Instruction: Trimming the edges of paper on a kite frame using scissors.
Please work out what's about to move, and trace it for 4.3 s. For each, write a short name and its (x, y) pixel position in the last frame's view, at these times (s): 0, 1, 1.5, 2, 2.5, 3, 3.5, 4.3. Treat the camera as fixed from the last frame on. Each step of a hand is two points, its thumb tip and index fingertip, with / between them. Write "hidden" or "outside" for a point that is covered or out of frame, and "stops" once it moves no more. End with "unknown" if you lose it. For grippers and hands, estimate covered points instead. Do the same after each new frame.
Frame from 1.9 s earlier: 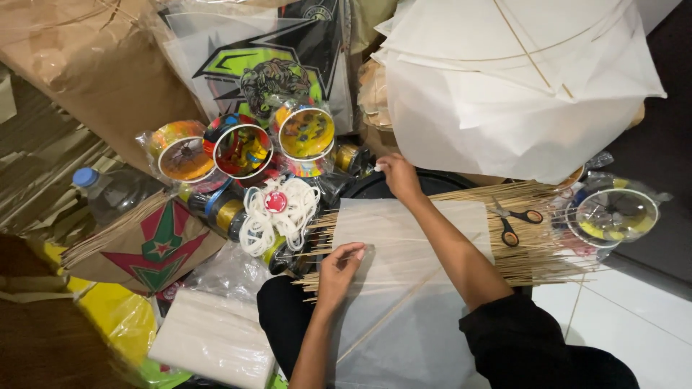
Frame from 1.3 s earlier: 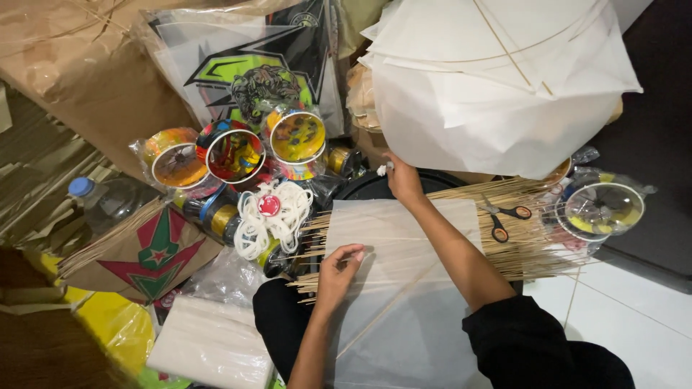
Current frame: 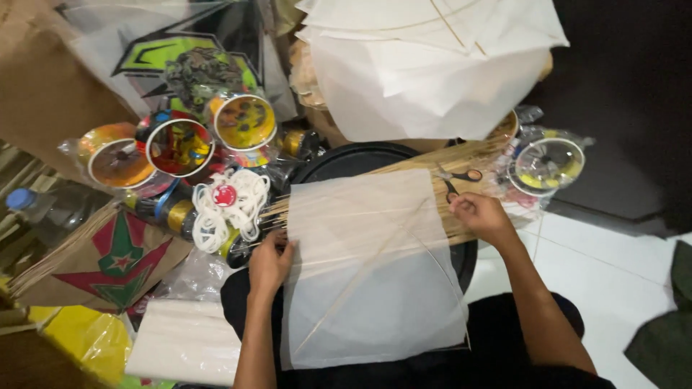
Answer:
white paper kite with bamboo frame: (371, 268) (357, 266) (351, 260) (348, 265) (350, 266) (352, 263) (351, 264) (355, 258)
left hand: (294, 245)/(285, 234) (288, 219)/(282, 205) (300, 187)/(297, 174) (328, 193)/(324, 178) (355, 210)/(345, 188) (356, 212)/(348, 189) (344, 212)/(336, 189) (244, 242)/(232, 241)
right hand: (453, 214)/(450, 207) (439, 271)/(441, 249) (423, 288)/(432, 261) (437, 277)/(439, 272) (412, 212)/(414, 200) (362, 171)/(367, 159) (365, 169)/(368, 159) (362, 156)/(370, 149)

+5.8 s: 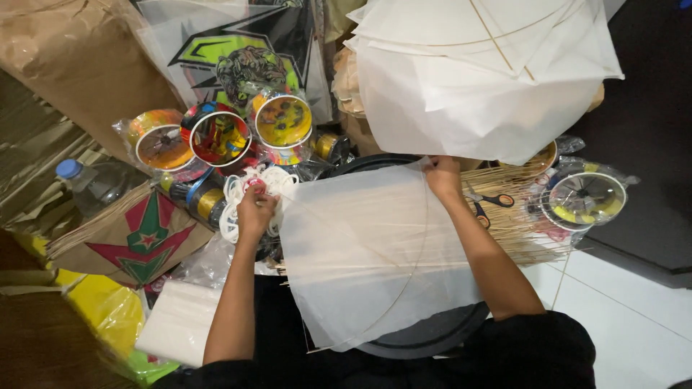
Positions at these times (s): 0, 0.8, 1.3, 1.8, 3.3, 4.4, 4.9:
white paper kite with bamboo frame: (378, 254) (371, 256) (369, 245) (371, 251) (362, 255) (376, 255) (388, 253)
left hand: (278, 199)/(267, 190) (280, 293)/(268, 287) (296, 312)/(295, 305) (304, 327)/(300, 326) (288, 324)/(286, 322) (289, 316)/(290, 318) (294, 305)/(294, 305)
right hand: (427, 168)/(429, 164) (381, 247)/(377, 235) (340, 333)/(334, 318) (378, 288)/(376, 281) (427, 228)/(441, 210) (438, 217)/(448, 205) (456, 224)/(464, 214)

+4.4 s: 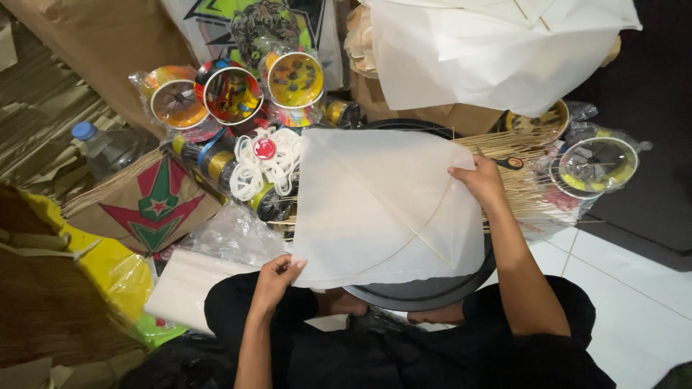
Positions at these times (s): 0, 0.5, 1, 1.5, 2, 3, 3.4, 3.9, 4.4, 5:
left hand: (302, 264)/(302, 266) (307, 254)/(307, 254) (296, 240)/(295, 239) (295, 241)/(294, 241) (295, 246)/(294, 245) (364, 251)/(350, 219) (390, 245)/(377, 206) (404, 242)/(391, 198) (377, 219)/(359, 184) (431, 261)/(441, 217)
right hand: (449, 172)/(459, 163) (467, 178)/(476, 169) (470, 180)/(478, 176) (473, 158)/(480, 145) (479, 146)/(483, 133) (411, 226)/(413, 196) (409, 229)/(406, 200) (394, 218)/(396, 189) (397, 207)/(398, 180) (490, 168)/(496, 172)

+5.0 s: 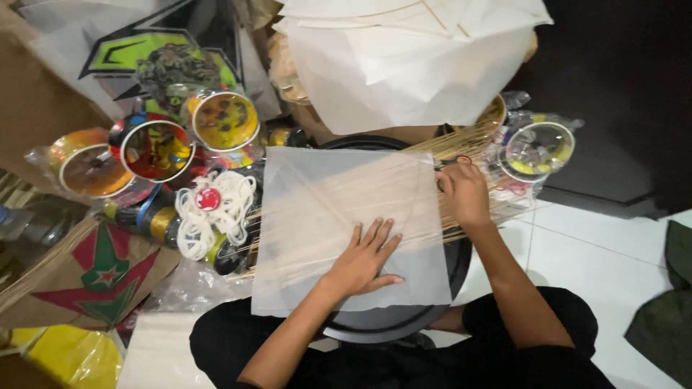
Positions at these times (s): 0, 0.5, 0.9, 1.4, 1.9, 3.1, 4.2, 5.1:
white paper kite with bamboo frame: (353, 230) (351, 235) (354, 237) (351, 237) (348, 239) (368, 245) stops
black and orange scissors: (447, 165) (449, 180) (450, 182) (485, 191) (514, 255) (500, 372) (491, 360) (494, 353)
left hand: (400, 284)/(400, 235) (397, 292)/(406, 248) (413, 290)/(419, 270) (443, 311)/(462, 304) (436, 318)/(448, 310) (467, 300)/(475, 299) (482, 313)/(490, 309) (485, 317)/(488, 314)
right hand: (436, 174)/(442, 176) (456, 186)/(452, 175) (451, 196)/(456, 175) (484, 201)/(490, 185) (496, 268)/(500, 250) (468, 387)/(461, 370) (465, 374)/(463, 363) (470, 368)/(465, 360)

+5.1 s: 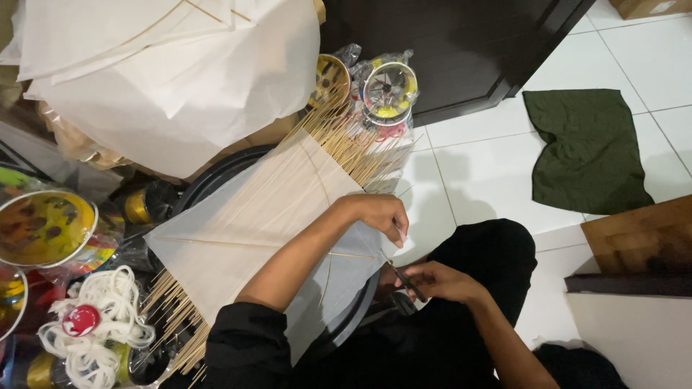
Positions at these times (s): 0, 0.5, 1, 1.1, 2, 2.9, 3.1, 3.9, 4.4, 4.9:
black and orange scissors: (402, 278) (401, 275) (402, 272) (402, 271) (400, 267) (400, 265) (399, 264) (397, 263) stops
right hand: (408, 294)/(403, 290) (410, 291)/(403, 289) (409, 289)/(404, 287) (408, 289)/(406, 287) (406, 285)/(405, 283) (402, 281)/(401, 279) (401, 280)/(399, 276) (399, 277)/(394, 271) (397, 274)/(395, 270) (397, 271)/(390, 264)

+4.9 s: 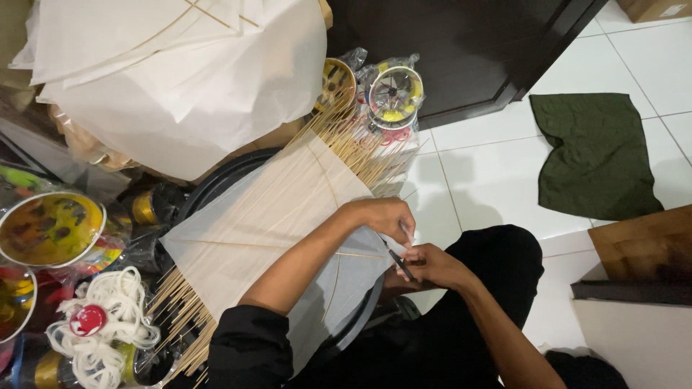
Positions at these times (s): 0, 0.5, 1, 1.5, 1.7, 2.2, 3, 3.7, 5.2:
black and orange scissors: (399, 263) (397, 261) (396, 259) (398, 259) (398, 258) (398, 259) (396, 257) (395, 256) (388, 248)
left hand: (403, 245)/(411, 240) (403, 246)/(411, 238) (404, 246)/(411, 239) (409, 248)/(414, 241) (410, 248)/(415, 242) (401, 238)/(407, 221) (394, 233)/(397, 223) (394, 234)/(398, 225) (391, 227)/(395, 216)
right hand: (401, 274)/(394, 267) (400, 274)/(394, 271) (397, 271)/(396, 273) (401, 271)/(406, 275) (400, 270)/(406, 274) (400, 273)/(403, 274) (401, 270)/(402, 268) (397, 265)/(403, 266) (390, 255)/(399, 244)

